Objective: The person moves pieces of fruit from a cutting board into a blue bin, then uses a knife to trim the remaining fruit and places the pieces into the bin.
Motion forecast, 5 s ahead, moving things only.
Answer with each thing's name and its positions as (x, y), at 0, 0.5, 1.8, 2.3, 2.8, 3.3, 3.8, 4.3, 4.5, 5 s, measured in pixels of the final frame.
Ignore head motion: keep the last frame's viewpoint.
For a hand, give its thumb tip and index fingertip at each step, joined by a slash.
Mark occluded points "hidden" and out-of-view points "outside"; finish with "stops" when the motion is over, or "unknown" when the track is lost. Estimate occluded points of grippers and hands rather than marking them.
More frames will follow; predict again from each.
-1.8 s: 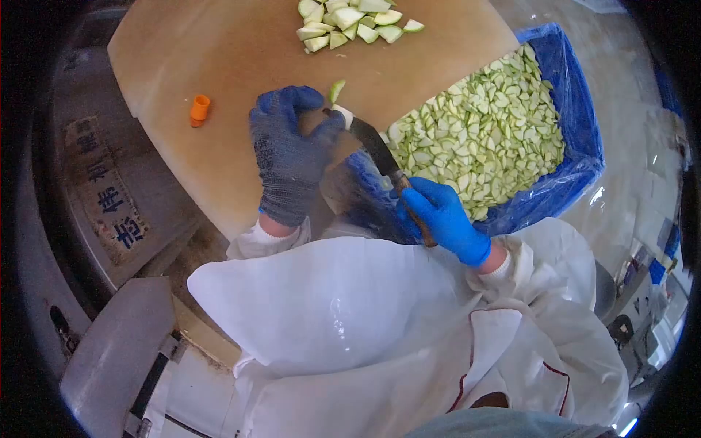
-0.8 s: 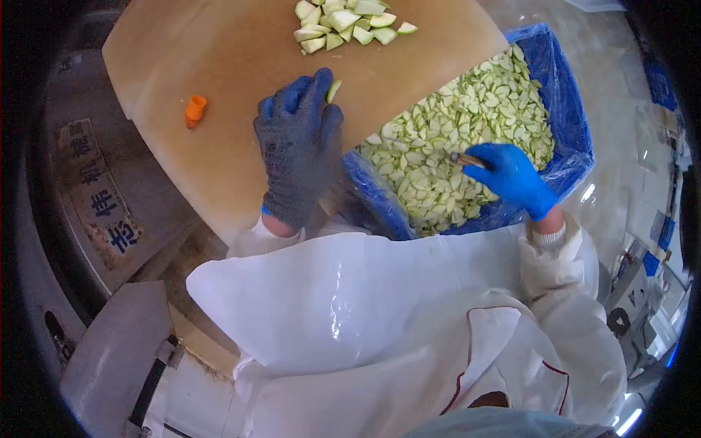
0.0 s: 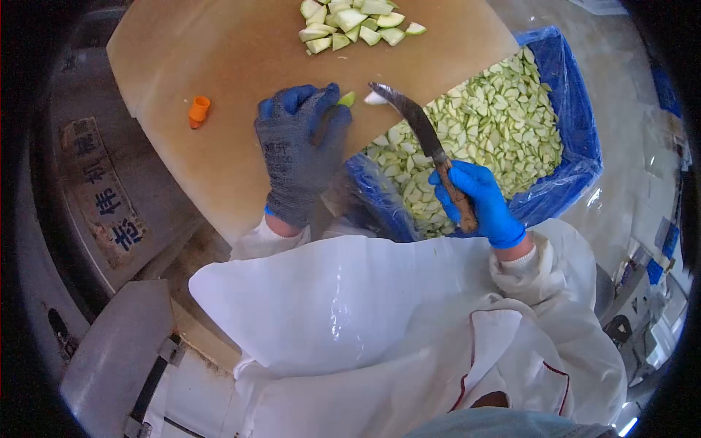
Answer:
curved knife with wooden handle: (434, 149) (478, 149) (427, 156) (468, 169) (406, 152) (405, 152) (392, 166) (444, 147) (460, 135) (450, 134)
left hand: (339, 115)/(333, 95) (345, 117)/(339, 102) (344, 117)/(342, 98) (343, 117)/(342, 103) (348, 113)/(344, 100) (346, 115)/(344, 99) (350, 111)/(340, 105) (340, 109)/(333, 95) (356, 110)/(354, 85) (399, 90)/(393, 70)
right hand: (453, 171)/(437, 178) (499, 170)/(499, 153) (437, 178)/(432, 177) (468, 199)/(471, 188) (425, 173)/(407, 186) (424, 174)/(410, 192) (412, 181)/(391, 199) (457, 172)/(440, 181) (474, 159)/(452, 167) (467, 155)/(451, 169)

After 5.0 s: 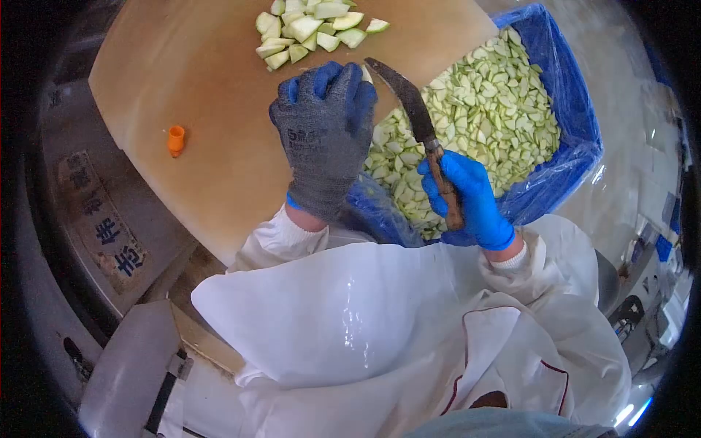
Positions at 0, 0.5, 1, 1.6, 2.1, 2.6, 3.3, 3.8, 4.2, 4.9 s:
curved knife with wooden handle: (426, 135) (426, 133) (423, 135) (412, 136) (400, 177) (454, 150) (480, 167) (408, 147) (407, 141) (363, 180)
thin fruit wedge: (366, 74) (369, 74) (370, 72) (374, 78) (372, 78) (365, 121) hidden hidden hidden hidden
left hand: (363, 96)/(354, 75) (367, 90)/(355, 72) (367, 92)/(359, 72) (364, 97)/(364, 74) (365, 105)/(364, 76) (353, 124)/(360, 85) (355, 90)/(379, 62) (329, 88)/(320, 76) (334, 84)/(320, 79) (332, 83)/(314, 77)
right hand: (445, 156)/(430, 172) (446, 157)/(424, 165) (439, 156)/(417, 164) (425, 159)/(410, 176) (413, 198)/(404, 209) (473, 167)/(467, 163) (492, 193)/(479, 196) (420, 164)/(403, 181) (417, 162)/(396, 176) (375, 200)/(369, 215)

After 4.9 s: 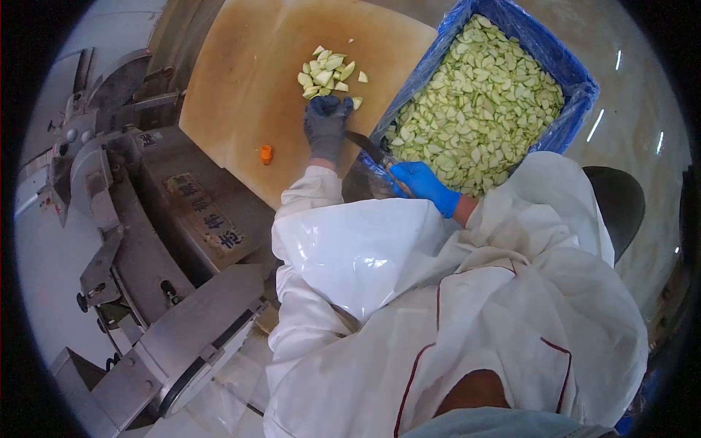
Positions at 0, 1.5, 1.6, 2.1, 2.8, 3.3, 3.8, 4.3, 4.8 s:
curved knife with wooden handle: (380, 157) (380, 127) (382, 131) (367, 134) (394, 129) (397, 128) (396, 132) (393, 133) (383, 140)
pale green fruit chunk: (357, 102) (353, 103) (355, 104) (354, 105) (352, 106) (351, 112) (345, 130) stops
left hand: (348, 105)/(337, 104) (341, 101)/(338, 104) (340, 104)/(335, 104) (341, 106)/(334, 102) (346, 115)/(340, 105) (347, 119)/(344, 113) (338, 126)/(334, 122) (340, 120)/(334, 117) (346, 120)/(328, 116)
right hand: (390, 168)/(391, 180) (387, 137)/(390, 156) (387, 140)/(389, 157) (375, 144)/(379, 152) (402, 135)/(404, 154) (406, 135)/(407, 154) (407, 140)/(405, 155) (402, 141)/(399, 154) (391, 148)/(391, 161)

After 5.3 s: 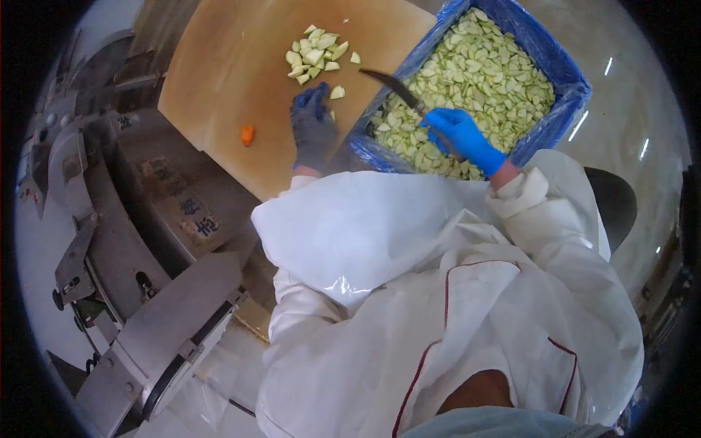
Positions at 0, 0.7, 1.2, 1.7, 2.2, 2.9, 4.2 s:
curved knife with wooden handle: (415, 103) (415, 83) (409, 76) (415, 93) (409, 98) (396, 111) (394, 114)
small triangular fruit piece: (355, 58) (355, 58) (355, 58) (353, 113) hidden hidden hidden
left hand: (326, 104)/(322, 91) (353, 70)/(353, 59) (337, 76)/(336, 65) (332, 88)/(333, 79) (356, 102)/(342, 92) (351, 94)/(346, 89) (340, 101)/(333, 88)
right hand: (427, 113)/(423, 127) (424, 91)/(421, 106) (417, 85)/(415, 98) (431, 102)/(432, 108) (422, 105)/(416, 119) (408, 119)/(401, 134) (402, 125)/(402, 140)

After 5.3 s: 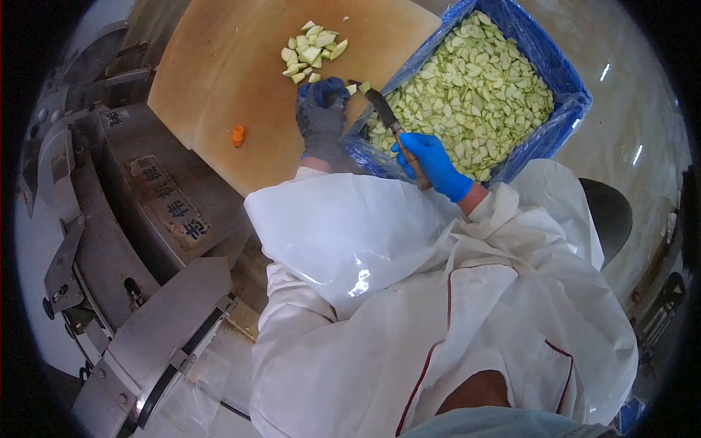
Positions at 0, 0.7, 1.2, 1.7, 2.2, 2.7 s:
curved knife with wooden handle: (392, 123) (369, 142) (439, 91) (459, 108) (497, 99) (481, 130)
left hand: (339, 93)/(337, 93) (334, 93)/(321, 83) (355, 95)/(347, 82) (373, 174)/(382, 147) (395, 128)/(392, 126) (390, 137)/(392, 129)
right hand: (403, 136)/(396, 150) (378, 156)/(392, 170) (452, 105)/(436, 116) (446, 121)/(447, 126) (481, 107)/(480, 113) (477, 139)/(482, 138)

